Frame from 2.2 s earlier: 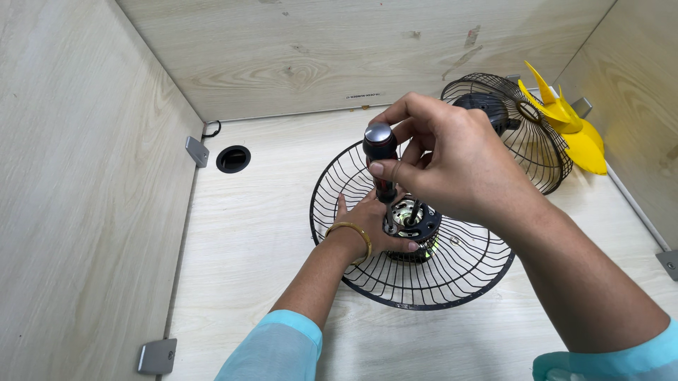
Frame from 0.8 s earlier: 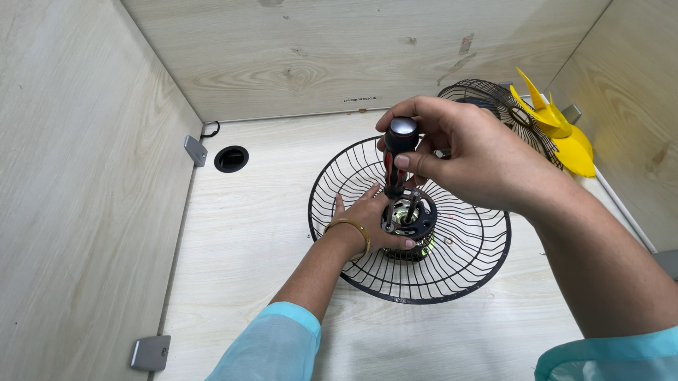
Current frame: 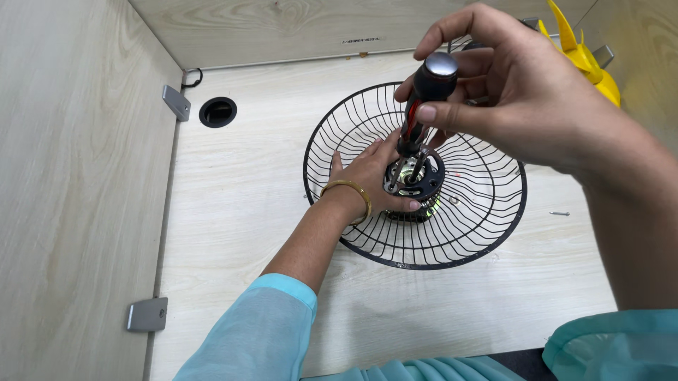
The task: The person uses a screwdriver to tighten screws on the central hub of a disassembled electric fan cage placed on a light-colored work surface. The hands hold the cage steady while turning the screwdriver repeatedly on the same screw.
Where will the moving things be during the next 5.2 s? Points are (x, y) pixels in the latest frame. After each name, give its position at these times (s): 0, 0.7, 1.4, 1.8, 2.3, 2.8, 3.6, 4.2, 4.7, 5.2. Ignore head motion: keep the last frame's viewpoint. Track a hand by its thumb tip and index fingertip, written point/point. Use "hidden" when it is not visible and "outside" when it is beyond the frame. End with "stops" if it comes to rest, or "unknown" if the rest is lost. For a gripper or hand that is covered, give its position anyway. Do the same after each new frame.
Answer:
black and red screwdriver: (420, 119) (421, 115) (422, 123) (405, 120) (411, 112) (400, 120) (410, 116) (421, 109) (423, 125) (421, 121)
left hand: (423, 216)/(400, 133) (424, 213)/(396, 131) (422, 214)/(397, 133) (423, 212)/(398, 156) (423, 212)/(397, 162) (421, 215)/(396, 157) (423, 215)/(399, 163) (422, 211)/(402, 154) (420, 213)/(404, 144) (422, 212)/(403, 146)
right hand: (422, 110)/(421, 58) (434, 112)/(421, 65) (418, 113)/(439, 74) (413, 113)/(395, 70) (408, 101)/(428, 66) (413, 117)/(397, 72) (399, 104)/(415, 62) (434, 100)/(408, 60) (429, 120)/(442, 74) (429, 116)/(456, 77)

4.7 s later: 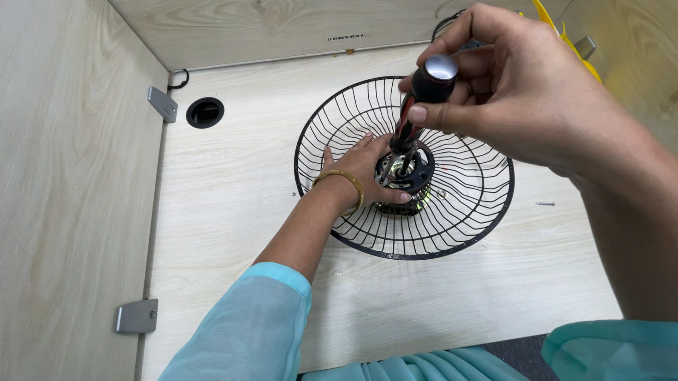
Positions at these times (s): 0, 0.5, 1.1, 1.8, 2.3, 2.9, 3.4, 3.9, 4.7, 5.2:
black and red screwdriver: (412, 116) (410, 113) (409, 112) (417, 115) (411, 124) (422, 115) (427, 112) (419, 110) (427, 119) (424, 117)
right hand: (417, 111)/(429, 65) (418, 108)/(443, 68) (421, 110)/(419, 70) (425, 110)/(442, 73) (424, 128)/(408, 88) (425, 113)/(430, 63) (417, 91)/(467, 67) (428, 100)/(441, 59) (415, 106)/(470, 72) (421, 106)/(462, 73)

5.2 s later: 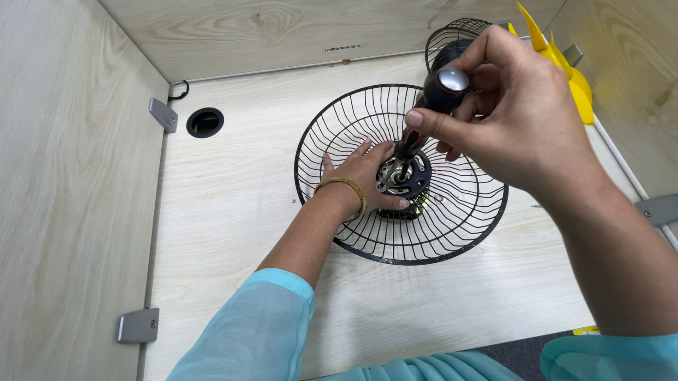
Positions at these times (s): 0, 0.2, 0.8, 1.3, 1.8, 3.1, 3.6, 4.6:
black and red screwdriver: (421, 126) (420, 125) (424, 126) (423, 125) (416, 123) (404, 124) (408, 121) (424, 122)
left hand: (411, 214)/(392, 146) (411, 214)/(391, 147) (411, 214)/(392, 147) (412, 214)/(395, 148) (411, 213)/(396, 152) (408, 215)/(390, 162) (409, 214)/(393, 157) (410, 216)/(395, 154)
right hand: (418, 116)/(456, 85) (408, 114)/(437, 72) (420, 115)/(441, 58) (413, 106)/(448, 68) (402, 113)/(441, 65) (410, 123)/(385, 63) (413, 116)/(395, 63) (444, 124)/(443, 73)

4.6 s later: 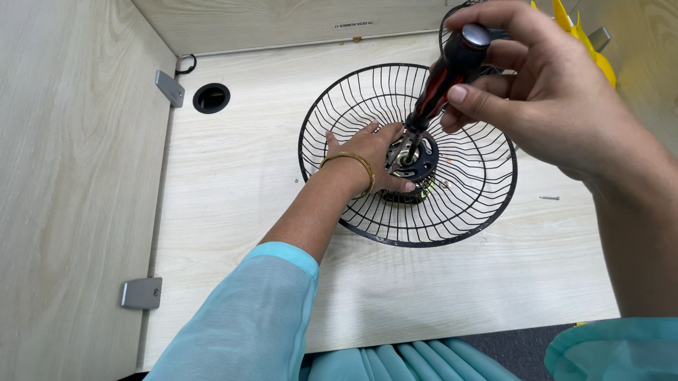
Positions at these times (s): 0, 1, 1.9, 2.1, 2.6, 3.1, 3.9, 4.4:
black and red screwdriver: (436, 90) (425, 83) (431, 90) (416, 89) (414, 83) (416, 85) (424, 99) (426, 95)
right hand: (458, 93)/(460, 36) (438, 73)/(437, 28) (420, 80)/(452, 26) (429, 82)/(411, 30) (421, 76)/(400, 16) (420, 85)/(415, 33) (427, 101)/(441, 51) (435, 94)/(433, 46)

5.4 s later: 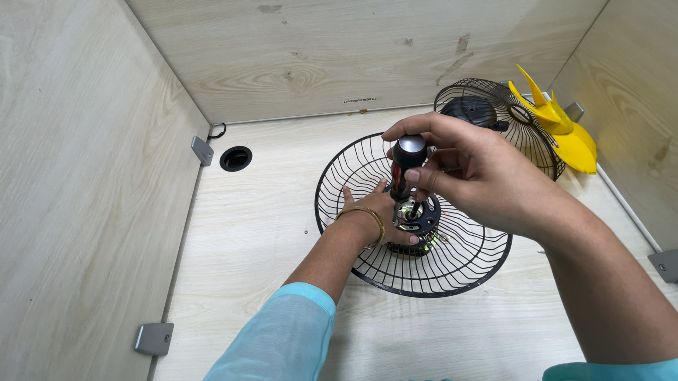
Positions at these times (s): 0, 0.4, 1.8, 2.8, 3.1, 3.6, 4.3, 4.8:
black and red screwdriver: (403, 176) (417, 169) (415, 164) (413, 165) (408, 158) (405, 160) (411, 163) (407, 168)
right hand: (407, 177)/(388, 140) (414, 164)/(427, 127) (416, 159)/(433, 128) (418, 157)/(427, 119) (412, 155)/(402, 112) (416, 155)/(397, 108) (413, 160)/(415, 126) (413, 166)/(412, 132)

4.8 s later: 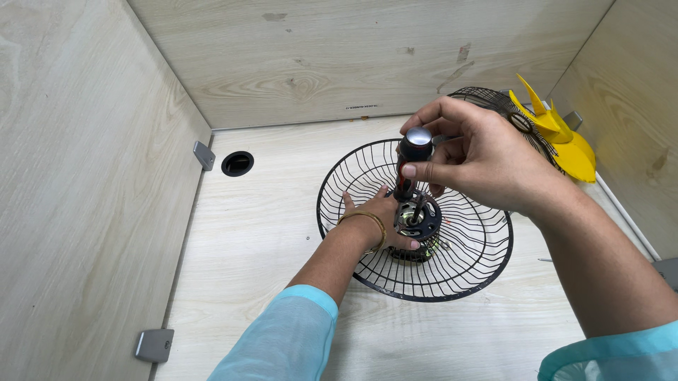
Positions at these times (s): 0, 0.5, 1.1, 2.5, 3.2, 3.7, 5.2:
black and red screwdriver: (408, 173) (409, 172) (416, 166) (413, 166) (424, 165) (421, 173) (425, 162)
left hand: (420, 251)/(401, 210) (421, 252)/(399, 216) (422, 251)/(406, 202) (424, 248)/(406, 204) (419, 250)/(409, 181) (415, 256)/(402, 176) (416, 252)/(405, 174)
right hand: (414, 171)/(413, 137) (414, 169)/(404, 139) (416, 158)/(427, 123) (416, 167)/(412, 132) (423, 161)/(436, 124) (440, 168)/(444, 131) (441, 153)/(432, 125)

